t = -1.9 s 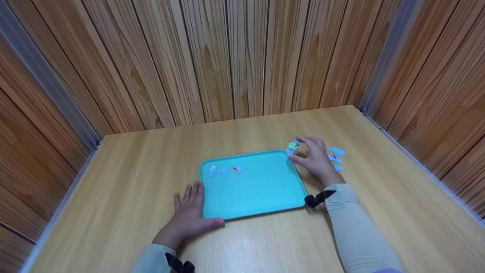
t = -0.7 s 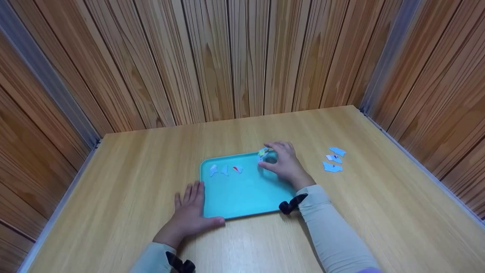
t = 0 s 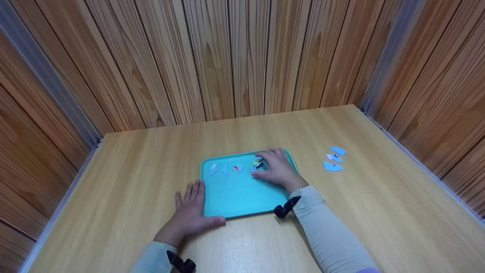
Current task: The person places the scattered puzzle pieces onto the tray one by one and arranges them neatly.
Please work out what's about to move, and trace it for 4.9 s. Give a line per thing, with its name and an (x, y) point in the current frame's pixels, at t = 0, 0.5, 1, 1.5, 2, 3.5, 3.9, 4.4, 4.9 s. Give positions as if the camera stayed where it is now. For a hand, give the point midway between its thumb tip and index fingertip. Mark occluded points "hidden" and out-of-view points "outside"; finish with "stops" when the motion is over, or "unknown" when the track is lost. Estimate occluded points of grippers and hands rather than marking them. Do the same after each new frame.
right hand: (257, 164) (258, 167) (258, 163) (261, 163) (266, 161) (323, 151) (333, 153) stops

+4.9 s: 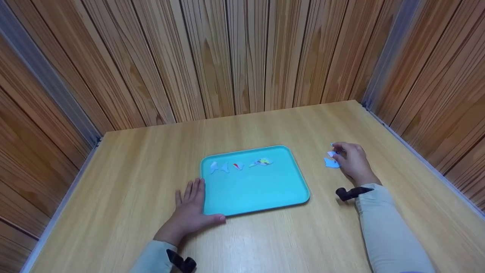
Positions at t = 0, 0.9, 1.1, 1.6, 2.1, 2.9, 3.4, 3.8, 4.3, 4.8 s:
white and blue puzzle piece with dark mark: (333, 154) (335, 154) (334, 153) (318, 150) (307, 145) (283, 149) (279, 154) (280, 156) stops
right hand: (337, 151) (341, 155) (340, 155) (326, 153) (313, 148) (290, 151) (285, 156) (286, 158) stops

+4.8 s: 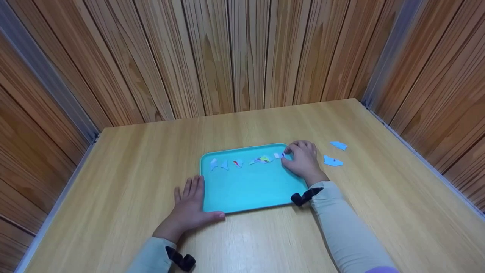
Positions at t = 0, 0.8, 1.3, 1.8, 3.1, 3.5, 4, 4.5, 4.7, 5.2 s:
wide blue puzzle piece with small dot: (333, 162) (333, 162) (333, 162) (331, 161) (323, 159) (308, 158) (288, 159) (269, 162) (262, 163) (246, 166)
right hand: (288, 157) (287, 156) (304, 149) (327, 157) (322, 160) (308, 160) (289, 161) (270, 163) (263, 164) (248, 167)

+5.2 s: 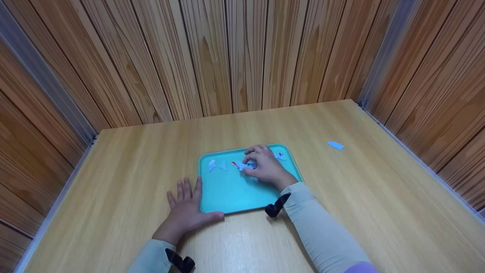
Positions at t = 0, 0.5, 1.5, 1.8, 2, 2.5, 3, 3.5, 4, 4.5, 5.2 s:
wide blue puzzle piece with small dot: (245, 166) (233, 172) (221, 180) stops
right hand: (246, 168) (234, 174) (221, 181) (221, 181) (221, 181) (221, 181) (231, 169) (274, 149) (318, 146) (339, 144) (338, 148)

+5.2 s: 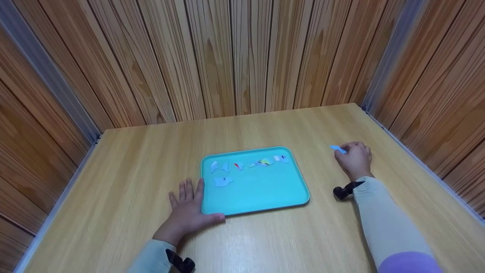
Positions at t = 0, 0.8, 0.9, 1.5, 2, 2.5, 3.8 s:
narrow plain blue puzzle piece: (339, 149) (326, 154) (322, 155) (300, 157) (285, 160) (274, 164) (249, 180)
right hand: (341, 151) (329, 156) (326, 156) (303, 157) (288, 161) (276, 166) (253, 180)

